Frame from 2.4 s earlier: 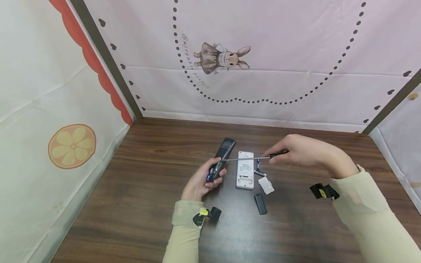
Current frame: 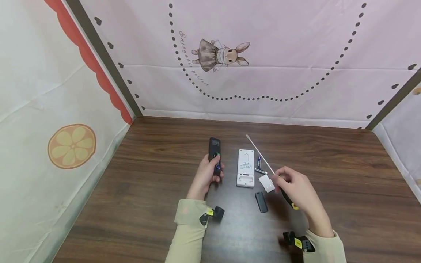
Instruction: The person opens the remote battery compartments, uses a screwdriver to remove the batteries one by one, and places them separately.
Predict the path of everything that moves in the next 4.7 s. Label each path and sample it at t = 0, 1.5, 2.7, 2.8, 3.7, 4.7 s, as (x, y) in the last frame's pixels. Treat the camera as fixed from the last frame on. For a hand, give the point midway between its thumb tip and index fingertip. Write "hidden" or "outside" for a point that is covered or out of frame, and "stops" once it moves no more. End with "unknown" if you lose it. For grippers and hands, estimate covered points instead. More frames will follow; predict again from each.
black remote control: (214, 156) (229, 152) (227, 151) (226, 150) (219, 154) (225, 165)
screwdriver with black and yellow handle: (274, 174) (287, 184) (286, 187) stops
blue battery: (217, 168) hidden (234, 181) stops
left hand: (210, 155) (220, 154) (219, 152) (218, 152) (209, 152) (215, 172)
right hand: (264, 176) (277, 186) (275, 189) (275, 189) (275, 189) (274, 193)

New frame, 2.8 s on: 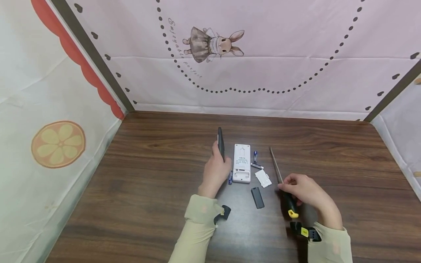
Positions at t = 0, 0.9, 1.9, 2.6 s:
black remote control: (221, 146) (214, 150) (220, 162) (220, 162)
left hand: (213, 148) (204, 148) (210, 168) (207, 165)

